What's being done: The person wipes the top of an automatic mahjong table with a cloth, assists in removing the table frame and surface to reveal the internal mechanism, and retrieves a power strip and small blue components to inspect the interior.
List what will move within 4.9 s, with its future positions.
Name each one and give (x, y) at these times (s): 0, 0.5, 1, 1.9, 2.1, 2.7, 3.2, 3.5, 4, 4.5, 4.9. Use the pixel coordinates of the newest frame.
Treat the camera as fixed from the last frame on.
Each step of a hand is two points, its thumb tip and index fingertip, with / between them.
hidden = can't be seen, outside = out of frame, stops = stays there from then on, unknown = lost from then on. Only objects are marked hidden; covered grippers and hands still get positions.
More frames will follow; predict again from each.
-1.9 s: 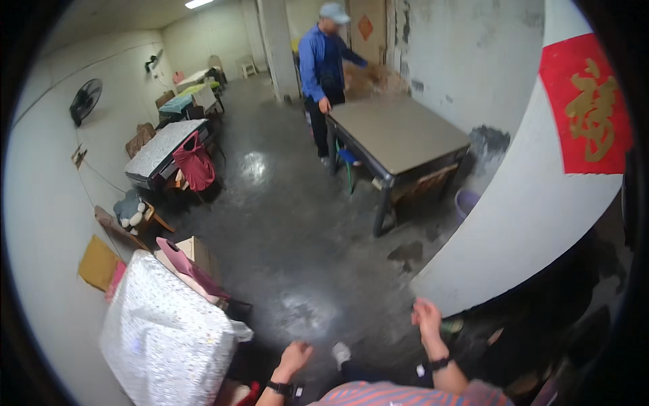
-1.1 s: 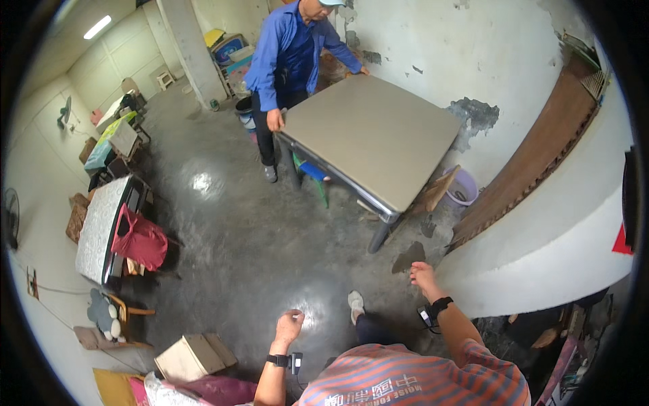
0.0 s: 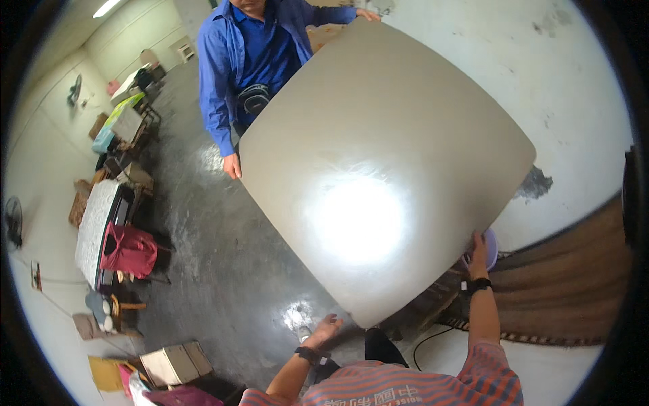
square beige-and-gray table cover: (380, 162) (318, 162) (218, 188) (201, 192) (154, 203) stops
left hand: (344, 320)/(337, 314) (327, 335)/(320, 330) (258, 349)/(223, 330) (211, 330)/(210, 327) (218, 338)/(213, 334) (201, 357)/(201, 355) (217, 279)/(220, 276) (270, 292)/(275, 289) outside/(359, 405) outside outside
right hand: (478, 235)/(481, 234) (411, 258)/(408, 252) (226, 341)/(221, 332) (179, 258)/(182, 260) (175, 273)/(177, 273) (246, 293)/(247, 292) (280, 308)/(285, 306) outside outside outside unknown

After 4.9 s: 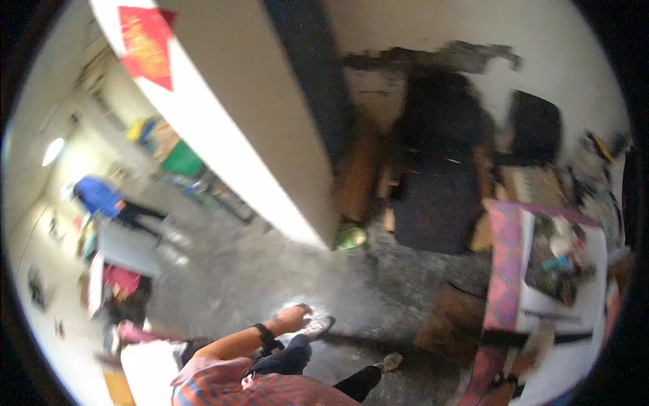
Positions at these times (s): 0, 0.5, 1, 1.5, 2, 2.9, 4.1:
white cloth: (540, 340) (381, 367) (169, 297) (150, 228) (174, 173) (174, 144) (187, 143)
left hand: (308, 320)/(310, 314) (316, 354)/(315, 339) (204, 304)/(204, 295) (171, 248)/(178, 251) (190, 212)/(185, 209) (188, 204)/(179, 202) unknown
right hand: (522, 344)/(526, 341) (505, 328)/(507, 318) (193, 286)/(199, 272) (180, 249)/(184, 244) (195, 181)/(188, 178) (199, 172)/(199, 172) (200, 153)/(203, 152)

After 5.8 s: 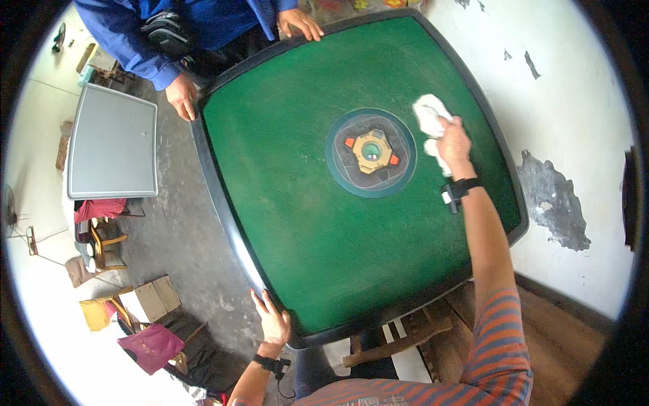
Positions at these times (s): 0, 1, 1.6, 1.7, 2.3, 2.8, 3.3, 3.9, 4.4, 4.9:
white cloth: (434, 121) (306, 197) (366, 195) (369, 130) (427, 141) (298, 162) (280, 212) (277, 257) (227, 208) (224, 197)
left hand: (282, 312)/(261, 290) (288, 313)/(267, 292) (289, 313)/(268, 292) (290, 313)/(270, 292) (290, 310)/(270, 289) (298, 313)/(278, 290) (304, 320)/(285, 294) (301, 324)/(287, 295) (282, 320)/(272, 295) (258, 316)/(251, 297)
right hand: (429, 126)/(429, 112) (329, 204)/(313, 199) (378, 194)/(367, 184) (386, 152)/(372, 138) (427, 167)/(419, 151) (313, 176)/(300, 162) (294, 214)/(285, 206) (283, 258)/(279, 249) (238, 223)/(230, 215) (242, 213)/(234, 207)

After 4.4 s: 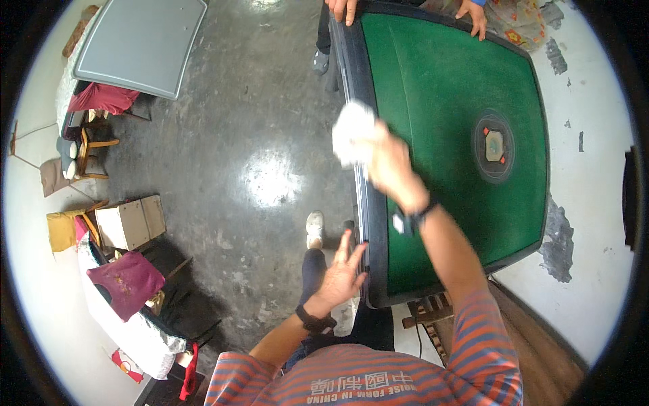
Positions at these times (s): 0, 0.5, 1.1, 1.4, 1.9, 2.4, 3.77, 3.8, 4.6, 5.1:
white cloth: (354, 134) (351, 120) (428, 277) (513, 237) (485, 231) (529, 156) (538, 157) (535, 144) (530, 172) (523, 200)
left hand: (360, 274)/(363, 245) (326, 268)/(327, 244) (354, 257)/(341, 223) (343, 253)/(323, 223) (382, 227)/(381, 188) (414, 188)/(411, 156) (420, 202)/(411, 168) (419, 200)/(409, 166) (424, 190)/(415, 157) (387, 208)/(391, 176)
right hand: (362, 156)/(354, 143) (367, 146)/(358, 136) (431, 289)/(429, 278) (515, 246)/(516, 240) (487, 242)/(486, 237) (525, 169)/(530, 160) (536, 161)/(542, 154) (534, 154)/(538, 147) (530, 182)/(533, 168) (508, 205)/(511, 198)

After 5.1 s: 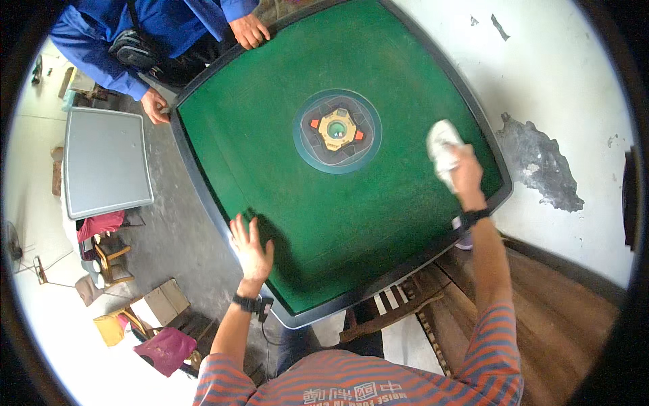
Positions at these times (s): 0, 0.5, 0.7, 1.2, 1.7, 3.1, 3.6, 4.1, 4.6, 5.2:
white cloth: (444, 150) (432, 166) (423, 181) (306, 268) (347, 283) (360, 47) (272, 95) (210, 133) (233, 79) (278, 157)
left hand: (269, 241)/(252, 217) (257, 269)/(230, 251) (260, 268)/(234, 248) (230, 271)/(225, 246) (216, 257)/(215, 238) (204, 147)/(210, 122) (208, 148)/(214, 124) (198, 134)/(203, 119) (183, 126)/(185, 106) (223, 110)/(227, 87)
right hand: (423, 168)/(426, 158) (434, 187)/(437, 179) (417, 200)/(417, 184) (297, 273)/(305, 262) (342, 281)/(354, 272) (358, 64)/(361, 51) (280, 108)/(279, 90) (211, 145)/(212, 129) (232, 94)/(234, 81) (272, 170)/(278, 157)

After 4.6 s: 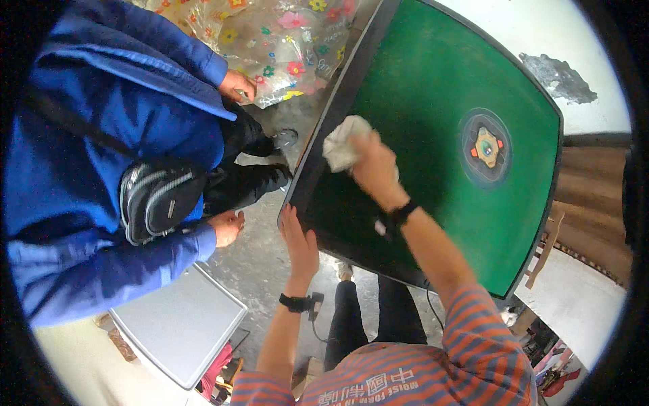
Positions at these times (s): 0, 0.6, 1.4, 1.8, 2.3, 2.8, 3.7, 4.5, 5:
white cloth: (346, 143) (452, 196) (457, 103) (453, 62) (471, 37) (485, 46) (362, 87) (380, 63) (549, 146)
left hand: (309, 230)/(295, 208) (352, 184)/(342, 155) (368, 182)/(355, 147) (368, 183)/(354, 149) (369, 187)/(353, 155) (376, 186)/(361, 155) (375, 176)/(357, 146) (355, 195)/(341, 161) (363, 181)/(340, 152)
right hand: (356, 160)/(350, 145) (451, 210)/(456, 196) (473, 119)/(473, 105) (459, 82)/(460, 72) (469, 48)/(468, 43) (481, 50)/(483, 44) (380, 105)/(373, 93) (393, 79)/(392, 66) (548, 149)/(552, 145)

